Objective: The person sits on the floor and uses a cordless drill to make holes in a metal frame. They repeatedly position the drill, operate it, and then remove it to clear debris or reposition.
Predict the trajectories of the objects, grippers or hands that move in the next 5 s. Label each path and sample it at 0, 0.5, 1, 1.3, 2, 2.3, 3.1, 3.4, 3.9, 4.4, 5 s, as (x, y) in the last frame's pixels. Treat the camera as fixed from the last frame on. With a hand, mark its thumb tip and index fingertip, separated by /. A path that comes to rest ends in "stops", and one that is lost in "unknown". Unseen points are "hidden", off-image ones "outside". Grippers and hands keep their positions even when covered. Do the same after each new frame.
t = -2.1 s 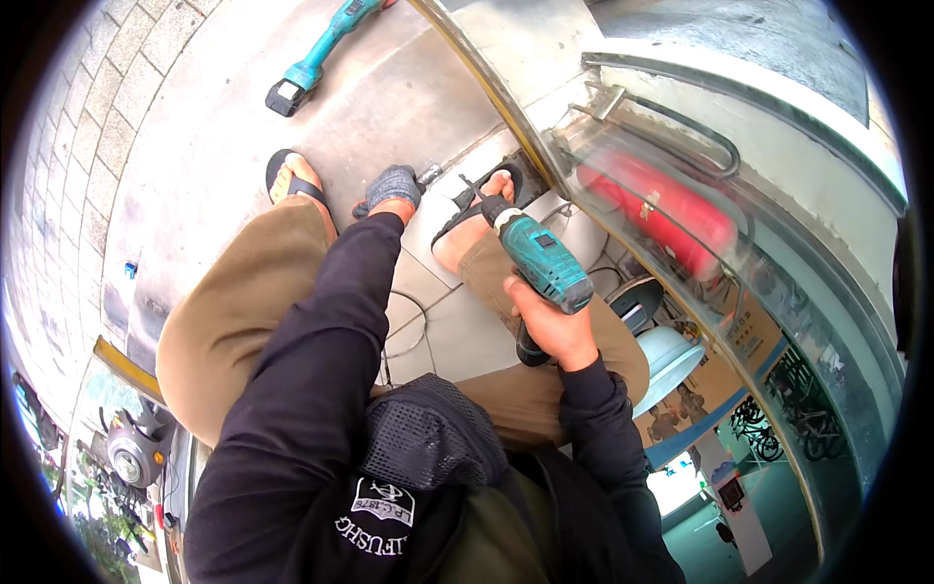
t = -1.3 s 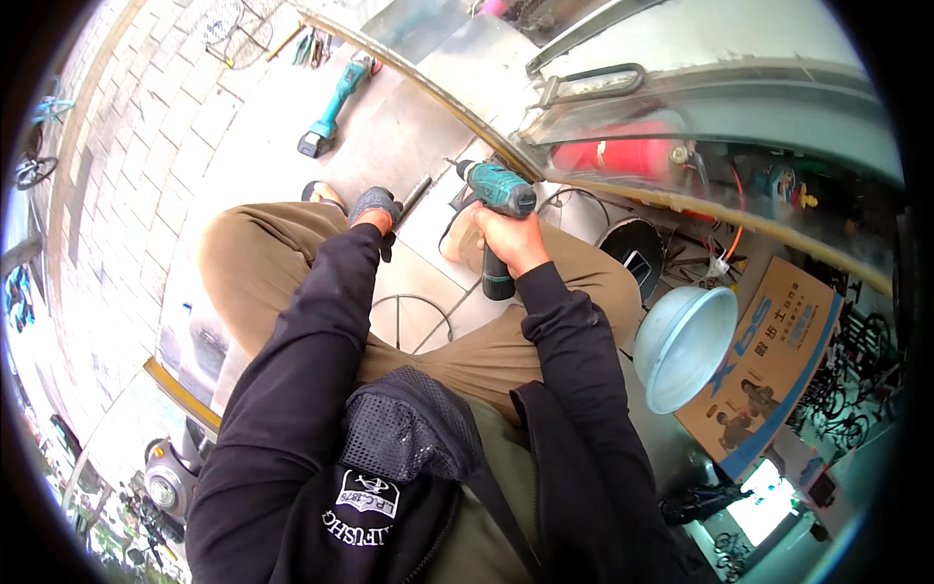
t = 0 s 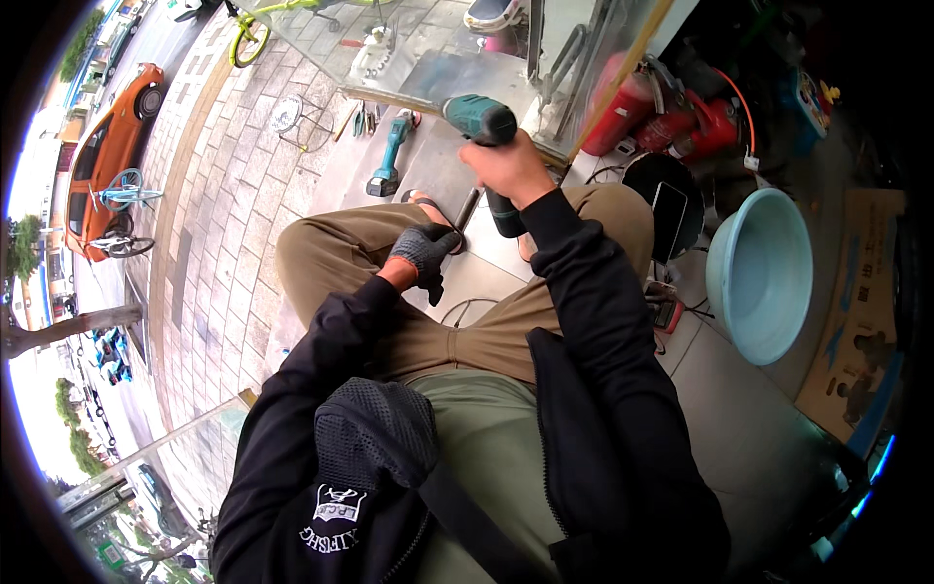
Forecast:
teal cordless drill: (486, 131) (487, 154) (503, 198) (495, 203) (500, 204) (497, 203) (489, 203) (489, 203) (481, 204) (491, 196) (487, 200)
left hand: (452, 272)/(451, 238) (473, 258)/(475, 234) (492, 199)/(475, 189) (507, 186)/(470, 191) (508, 185)/(476, 194) (509, 188)/(474, 197) (497, 193)/(472, 192) (495, 191)/(473, 194) (491, 190)/(468, 196) (501, 174)/(480, 191) (489, 179)/(472, 200)
right hand: (465, 151)/(470, 158) (475, 170)/(482, 181) (493, 211)/(509, 198) (495, 225)/(510, 215) (499, 226)/(508, 220) (496, 223)/(506, 218) (488, 223)/(506, 203) (494, 224)/(508, 216) (493, 217)/(503, 209) (498, 212)/(509, 188) (507, 209)/(514, 204)

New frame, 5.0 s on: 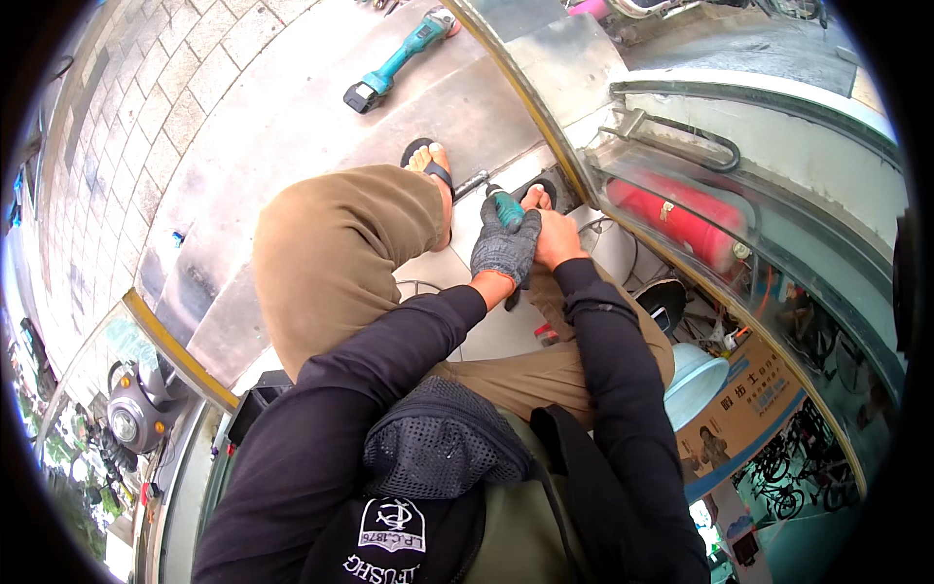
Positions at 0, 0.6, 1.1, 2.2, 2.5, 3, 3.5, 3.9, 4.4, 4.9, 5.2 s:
left hand: (535, 214)/(491, 202) (542, 219)/(497, 197) (544, 227)/(498, 202) (558, 224)/(513, 195) (557, 230)/(512, 200) (555, 230)/(512, 201) (559, 227)/(517, 196) (552, 229)/(519, 198) (556, 227)/(523, 198) (557, 241)/(526, 197) (539, 207)/(492, 198)
right hand: (521, 231)/(528, 226) (515, 231)/(526, 225) (520, 233)/(528, 231) (510, 227)/(522, 219) (509, 227)/(519, 219) (505, 228)/(517, 220) (503, 224)/(539, 200) (502, 235)/(530, 207) (505, 226)/(533, 209) (502, 225)/(519, 215) (520, 222)/(529, 210)

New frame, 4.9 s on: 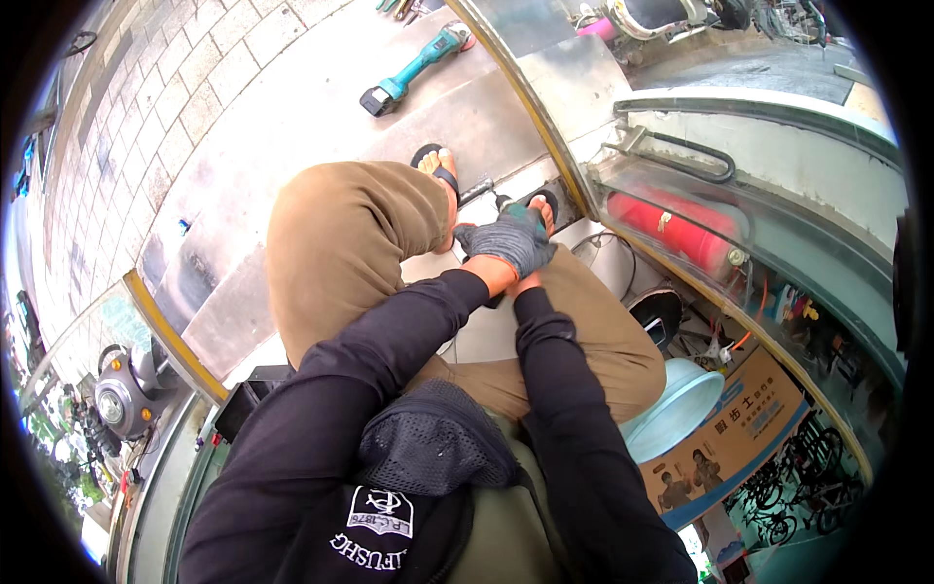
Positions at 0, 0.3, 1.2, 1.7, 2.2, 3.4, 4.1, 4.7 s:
left hand: (556, 246)/(527, 204) (539, 212)/(494, 204) (559, 243)/(529, 202) (547, 235)/(506, 208) (545, 249)/(533, 205) (537, 237)/(504, 224) (541, 230)/(501, 213) (542, 231)/(499, 201)
right hand: (502, 232)/(520, 224) (521, 228)/(529, 218) (512, 229)/(526, 223) (511, 235)/(527, 224) (505, 229)/(534, 213) (541, 224)/(537, 212) (535, 230)/(536, 206) (530, 235)/(540, 208)

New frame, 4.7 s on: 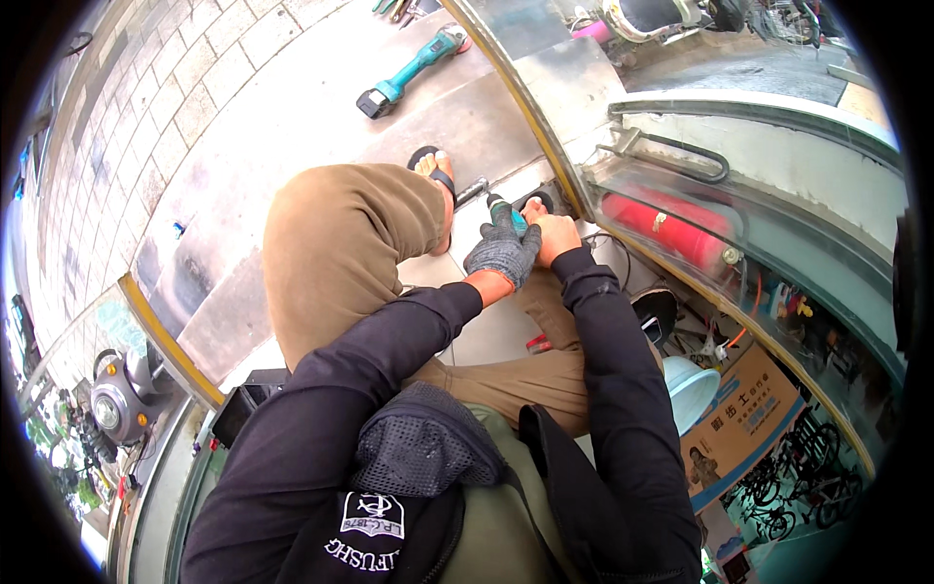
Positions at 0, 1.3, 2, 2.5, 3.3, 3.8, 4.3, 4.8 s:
left hand: (538, 231)/(494, 202) (550, 235)/(509, 205) (549, 238)/(511, 207) (551, 238)/(523, 204) (549, 233)/(516, 208) (545, 229)/(535, 210) stops
right hand: (525, 235)/(536, 208) (519, 244)/(534, 199) (519, 243)/(524, 227) (519, 239)/(525, 225) (519, 240)/(527, 229) (506, 230)/(531, 199) (505, 230)/(533, 201) (506, 236)/(526, 217)

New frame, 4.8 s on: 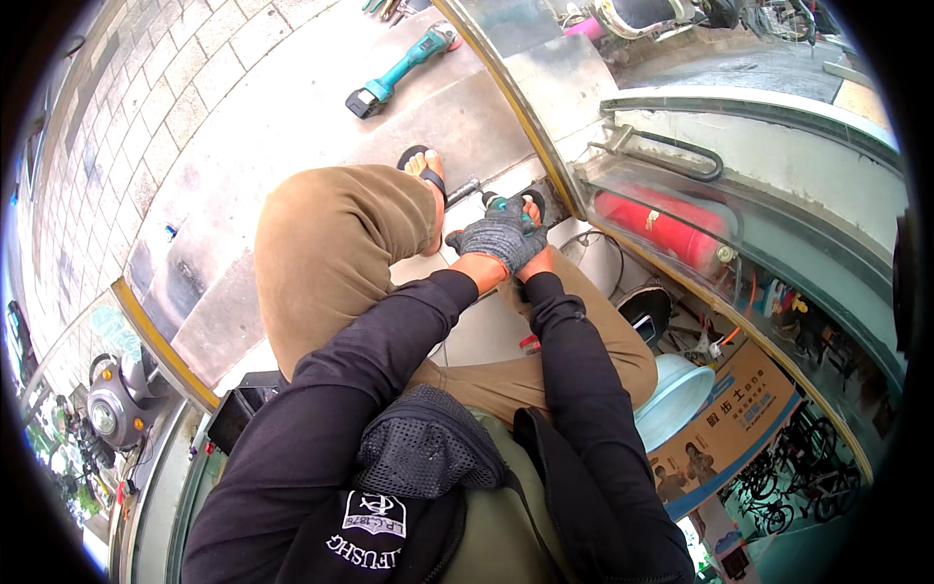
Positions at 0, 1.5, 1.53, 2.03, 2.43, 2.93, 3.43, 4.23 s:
left hand: (541, 228)/(531, 208) (534, 225)/(526, 206) (535, 226)/(528, 207) (538, 224)/(527, 205) (541, 233)/(523, 215) (528, 226)/(493, 206) (526, 225)/(495, 233) (545, 225)/(520, 205)
right hand: (500, 236)/(520, 216) (504, 233)/(526, 207) (504, 231)/(527, 206) (497, 229)/(527, 195) (492, 224)/(526, 194) (498, 231)/(517, 197) (524, 212)/(525, 203) (505, 240)/(529, 234)

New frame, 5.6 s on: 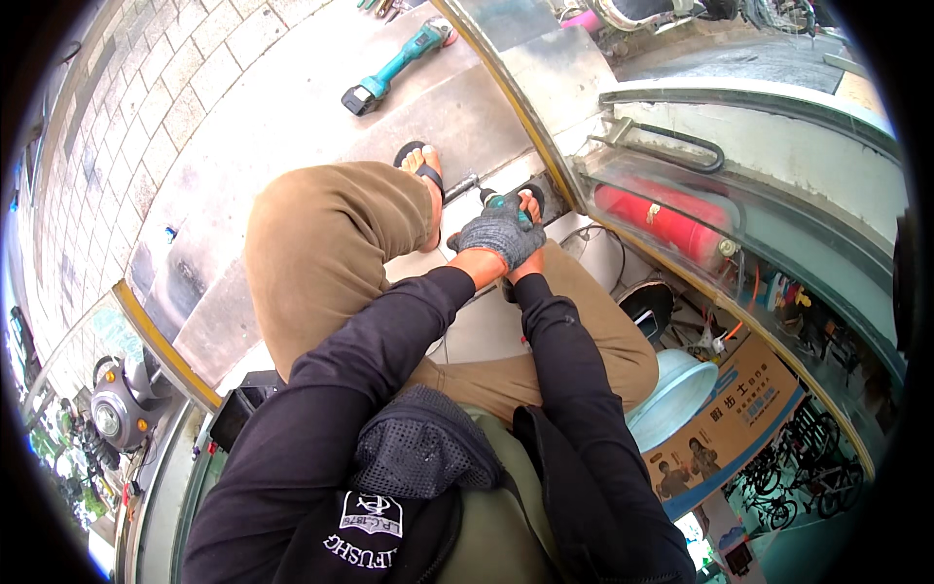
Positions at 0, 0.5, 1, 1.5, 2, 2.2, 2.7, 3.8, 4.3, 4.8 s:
left hand: (544, 207)/(522, 213) (541, 206)/(517, 211) (540, 210)/(503, 194) (537, 215)/(491, 197) (538, 221)/(494, 197) (543, 223)/(502, 199) (545, 225)/(512, 202) (542, 223)/(505, 199) (520, 215)/(487, 199) (513, 214)/(488, 205)
right hand: (495, 226)/(522, 201) (498, 222)/(526, 199) (499, 226)/(527, 203) (520, 229)/(524, 217) (513, 232)/(519, 224) (514, 232)/(519, 223) (512, 228)/(518, 223) (513, 230)/(521, 223) (518, 222)/(520, 207) (517, 224)/(520, 207)

